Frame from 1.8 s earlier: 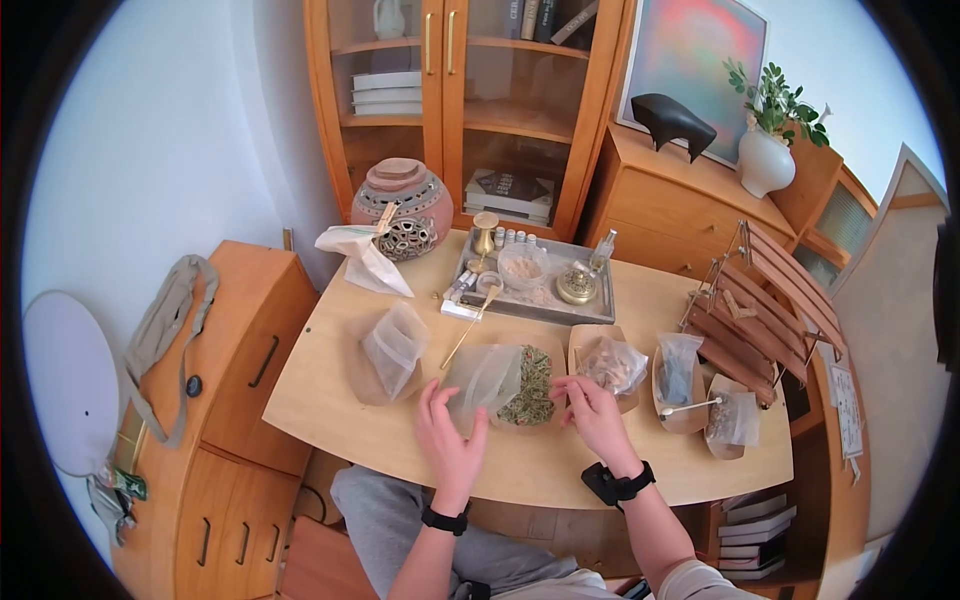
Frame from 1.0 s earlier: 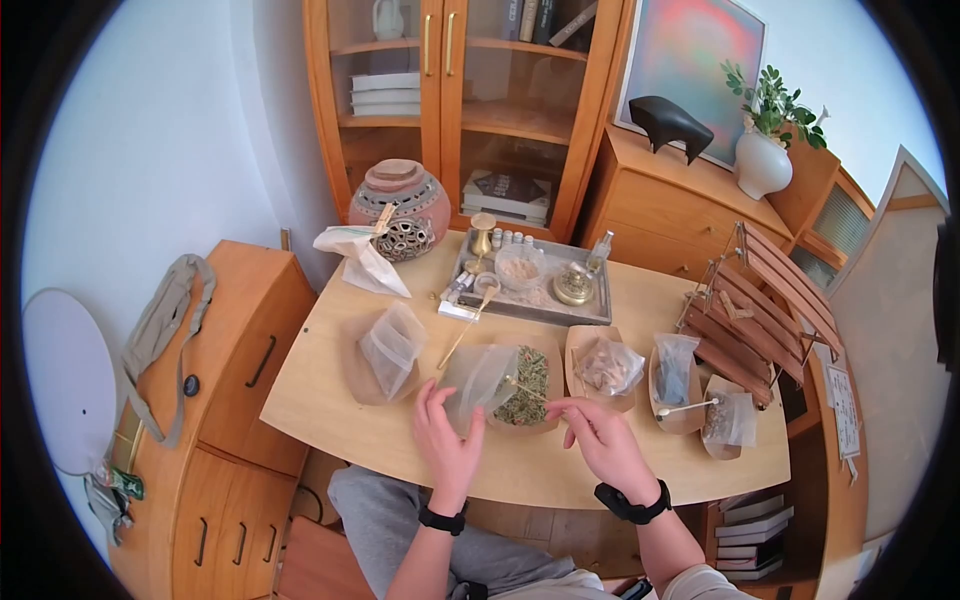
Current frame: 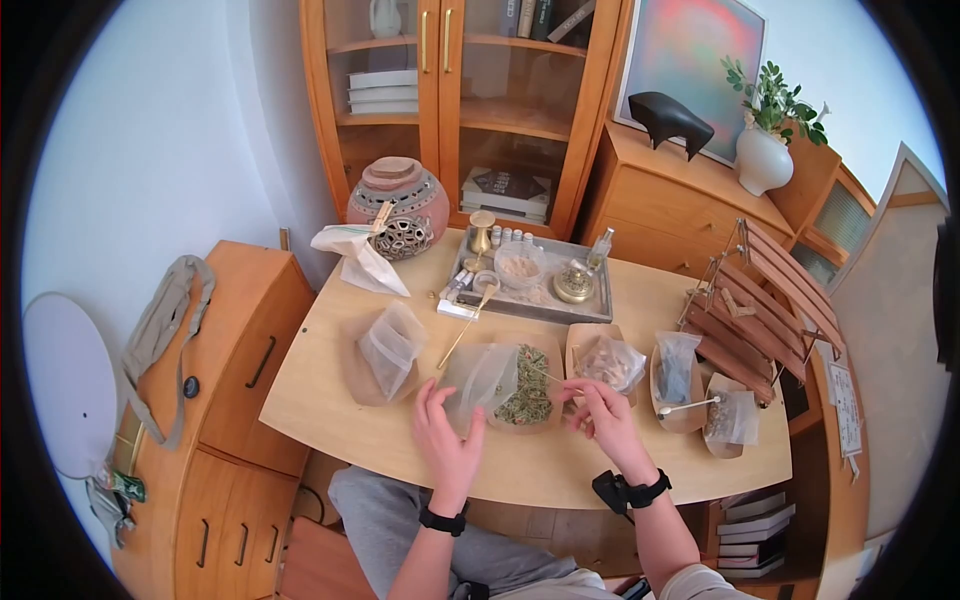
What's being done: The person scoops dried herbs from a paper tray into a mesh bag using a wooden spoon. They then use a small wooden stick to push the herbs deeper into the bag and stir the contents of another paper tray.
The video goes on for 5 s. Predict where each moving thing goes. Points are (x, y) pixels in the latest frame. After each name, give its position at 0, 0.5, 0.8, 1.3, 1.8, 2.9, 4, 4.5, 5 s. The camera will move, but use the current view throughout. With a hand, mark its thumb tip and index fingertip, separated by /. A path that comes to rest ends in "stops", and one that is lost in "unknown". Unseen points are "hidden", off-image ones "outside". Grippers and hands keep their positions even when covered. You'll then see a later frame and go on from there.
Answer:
long thin golden spoon: (552, 381) (537, 387) (555, 400) (532, 414) (525, 408) (527, 392) (548, 372) (542, 369) (550, 411)
right hand: (585, 387)/(563, 386) (573, 403)/(554, 402) (590, 399)/(572, 400) (564, 420)/(546, 414) (560, 410)/(543, 405) (547, 393)/(535, 389) (568, 361)/(563, 366) (560, 354)/(554, 357) (569, 405)/(560, 408)

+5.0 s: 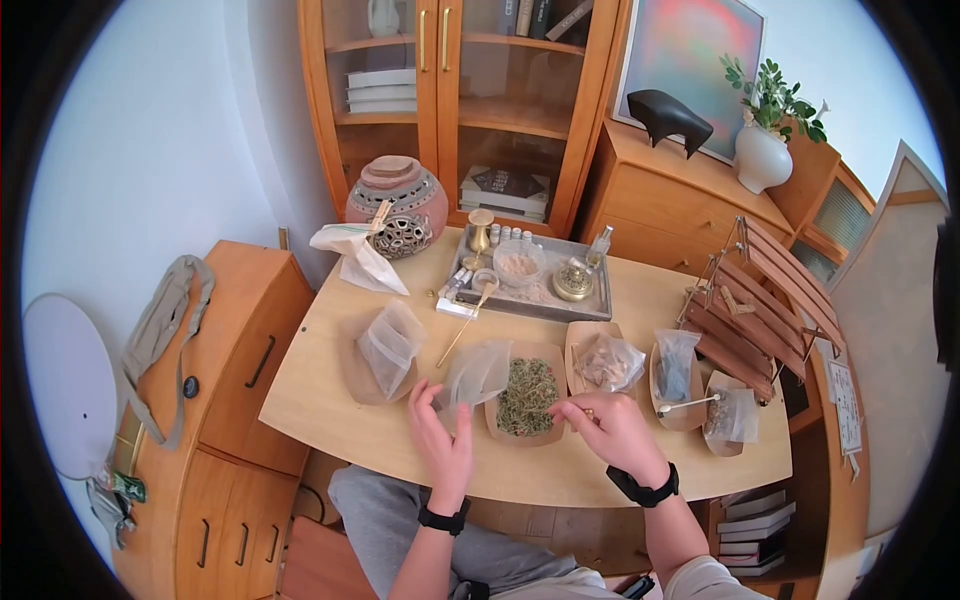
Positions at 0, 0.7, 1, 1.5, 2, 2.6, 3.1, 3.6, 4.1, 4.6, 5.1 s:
long thin golden spoon: (549, 409) (566, 400) (566, 404) (564, 402) (569, 393) (574, 399) (562, 398) (568, 382) (571, 392) (563, 393) (552, 386)
right hand: (568, 403)/(559, 406) (591, 390)/(579, 398) (599, 383)/(582, 400) (598, 382)/(575, 399) (621, 375)/(594, 392) (613, 379)/(592, 396) (597, 384)/(572, 399) (614, 371)/(586, 385) (606, 377)/(587, 389) (601, 378)/(578, 392) (601, 377)/(573, 390)

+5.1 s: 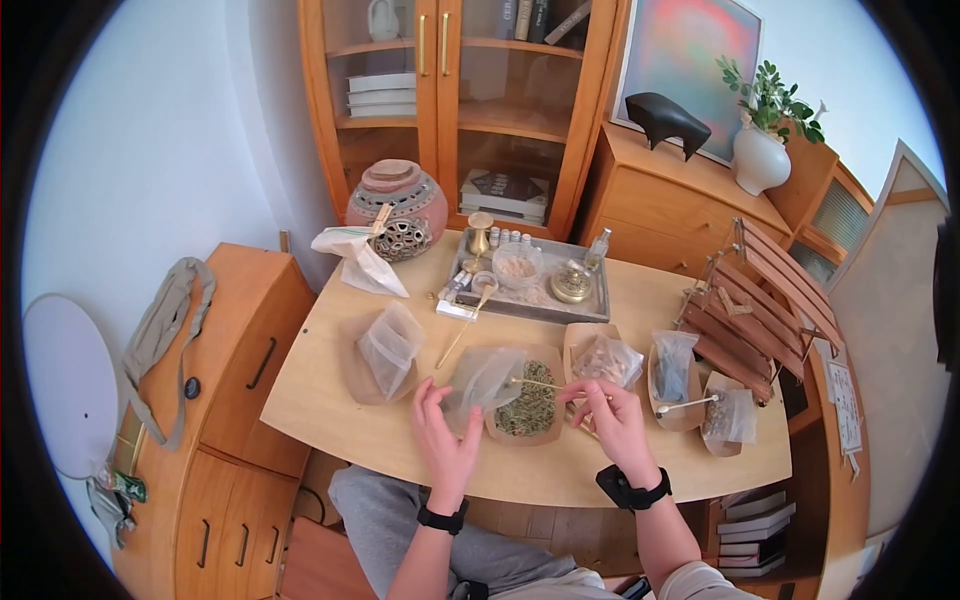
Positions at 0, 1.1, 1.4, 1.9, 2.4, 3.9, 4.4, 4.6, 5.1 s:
long thin golden spoon: (549, 385) (562, 399) (574, 387) (570, 392) (548, 398) (540, 422) (549, 413) (539, 414) (539, 411)
right hand: (598, 377)/(571, 390) (606, 383)/(578, 398) (620, 376)/(588, 390) (611, 374)/(589, 385) (587, 385)/(561, 397) (561, 424)/(550, 427) (563, 403)/(554, 404) (545, 423)/(540, 415) (560, 446)/(556, 425)

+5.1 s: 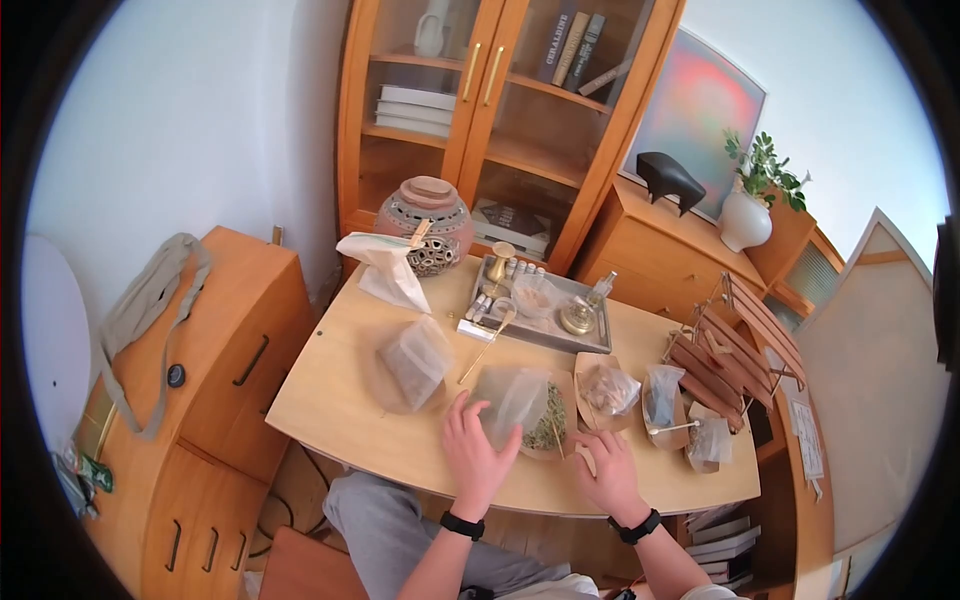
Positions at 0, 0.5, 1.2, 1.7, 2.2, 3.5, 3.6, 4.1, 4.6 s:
small thin stirring stick: hidden (589, 407) (589, 407) (593, 390) (641, 359) (634, 331) (635, 324) (613, 332) (616, 311)
right hand: (578, 457)/(577, 438) (625, 470)/(630, 451) (607, 436)/(614, 423) (601, 426)/(604, 418) (656, 358)/(649, 357) (644, 315)/(641, 323) (644, 312)/(637, 319) (631, 311)/(623, 319) (624, 313)/(620, 320)

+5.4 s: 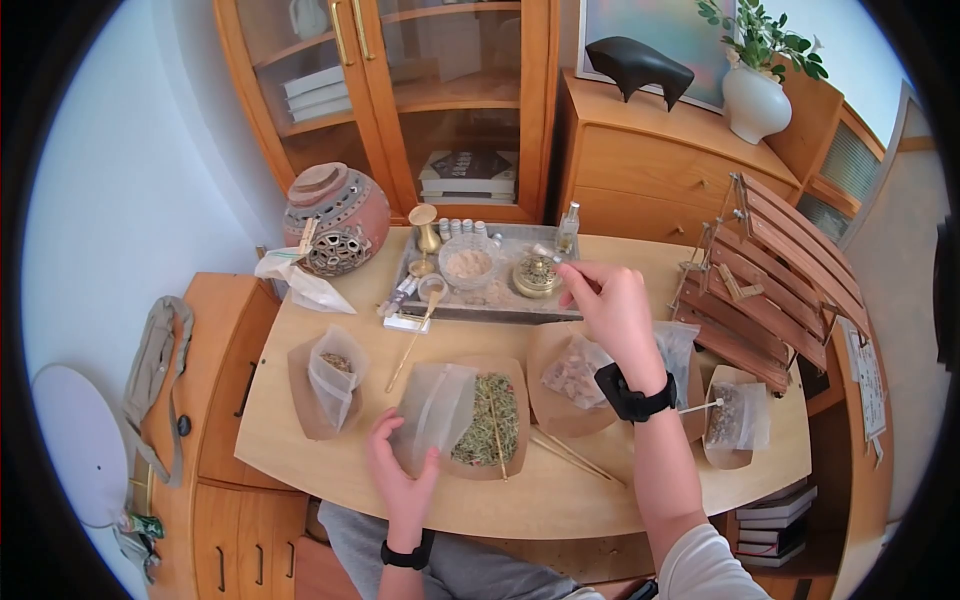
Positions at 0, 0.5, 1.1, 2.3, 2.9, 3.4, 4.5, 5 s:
small thin stirring stick: (554, 262) (548, 273) (563, 259) (566, 273) (565, 285) (572, 280) (578, 274) (585, 288)
right hand: (561, 274)/(560, 280) (557, 279)/(558, 288) (581, 261)/(573, 260) (586, 289)/(580, 282) (573, 295)/(580, 300) (581, 292)/(585, 298) (590, 287)/(595, 295) (600, 289)/(604, 303)

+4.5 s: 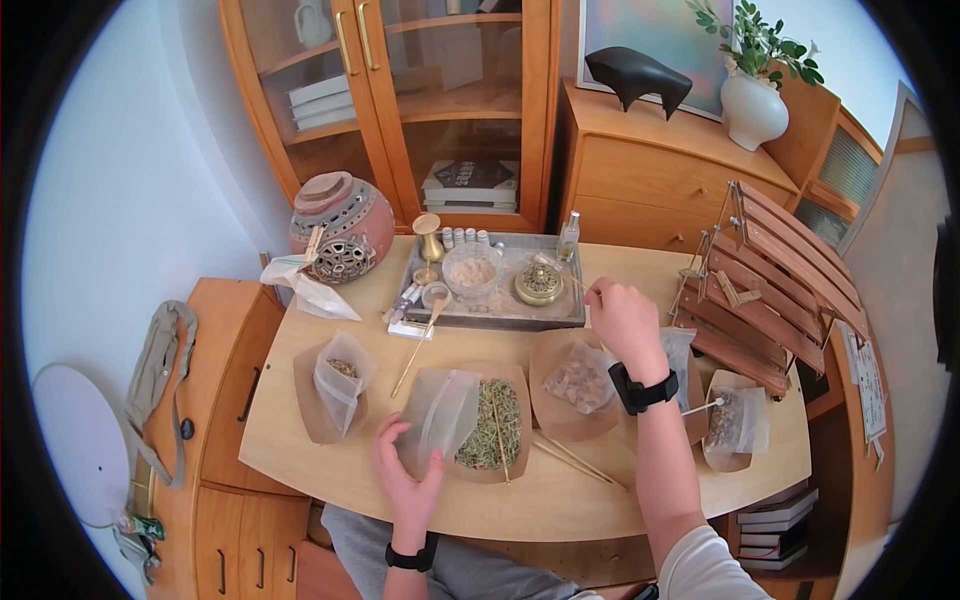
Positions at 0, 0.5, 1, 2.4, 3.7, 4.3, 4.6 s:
small thin stirring stick: (579, 282) (586, 295) (586, 296) (590, 303) (577, 302) stops
right hand: (590, 294)/(595, 303) (600, 296)/(604, 310) (600, 298)/(605, 314) (609, 304)/(602, 319) (589, 302)/(591, 312) stops

